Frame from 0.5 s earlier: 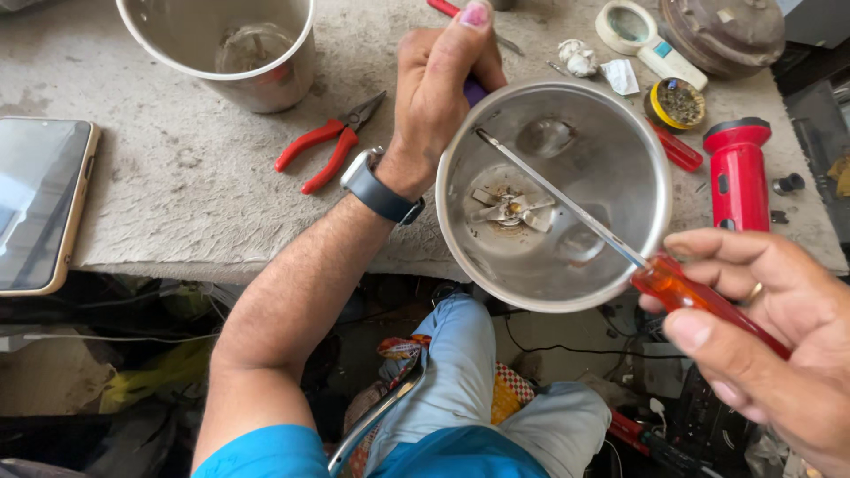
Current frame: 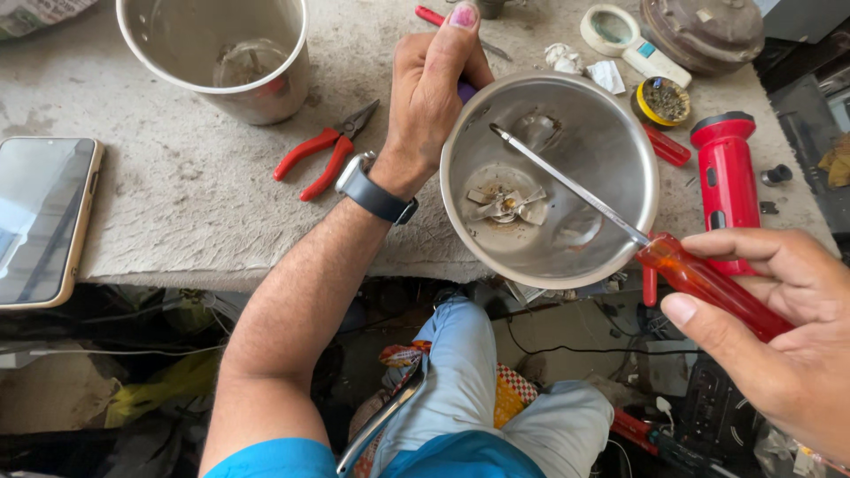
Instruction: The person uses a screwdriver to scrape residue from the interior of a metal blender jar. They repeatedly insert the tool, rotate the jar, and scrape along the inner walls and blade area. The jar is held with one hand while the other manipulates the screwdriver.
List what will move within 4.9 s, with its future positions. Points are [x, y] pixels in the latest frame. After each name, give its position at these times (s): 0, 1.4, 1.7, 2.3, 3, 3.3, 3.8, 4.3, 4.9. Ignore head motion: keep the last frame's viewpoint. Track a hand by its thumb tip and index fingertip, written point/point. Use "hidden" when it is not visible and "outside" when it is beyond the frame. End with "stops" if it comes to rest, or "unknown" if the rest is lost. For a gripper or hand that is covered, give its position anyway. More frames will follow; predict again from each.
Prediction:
steel blender jar with purple handle: [549, 181] [547, 178] [545, 181] [537, 198] [523, 167] [525, 144] [530, 150] stops
long screwdriver with orange-red handle: [647, 244] [632, 240] [629, 242] [626, 261] [609, 214] [633, 227] [611, 233] [614, 227] [614, 220]
left hand: [460, 9]/[491, 88] [458, 22]/[486, 93] [457, 26]/[479, 95] [463, 81]/[450, 110] [463, 55]/[460, 88] [457, 44]/[440, 77] [460, 27]/[453, 81] [463, 32]/[451, 84] [465, 34]/[451, 83]
right hand: [681, 302]/[697, 244] [654, 293]/[688, 242] [666, 299]/[655, 243] [675, 319]/[630, 285] [634, 291]/[616, 221] [675, 289]/[682, 224] [643, 287]/[661, 245] [648, 285]/[665, 239] [656, 279]/[663, 220]

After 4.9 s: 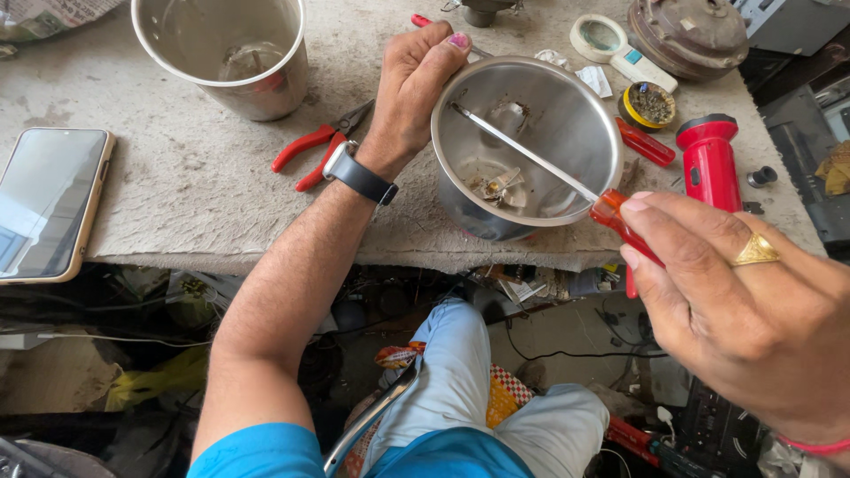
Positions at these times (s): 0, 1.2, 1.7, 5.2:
steel blender jar with purple handle: [526, 146] [528, 162] [525, 153] [360, 22]
long screwdriver with orange-red handle: [595, 200] [597, 205] [604, 201] [620, 146]
left hand: [459, 40]/[449, 85] [443, 65]/[450, 90] [438, 64]/[437, 89] [482, 61]/[475, 57]
right hand: [637, 256]/[637, 195] [634, 239]/[614, 180] [666, 218]/[616, 191] [576, 193]/[585, 173]

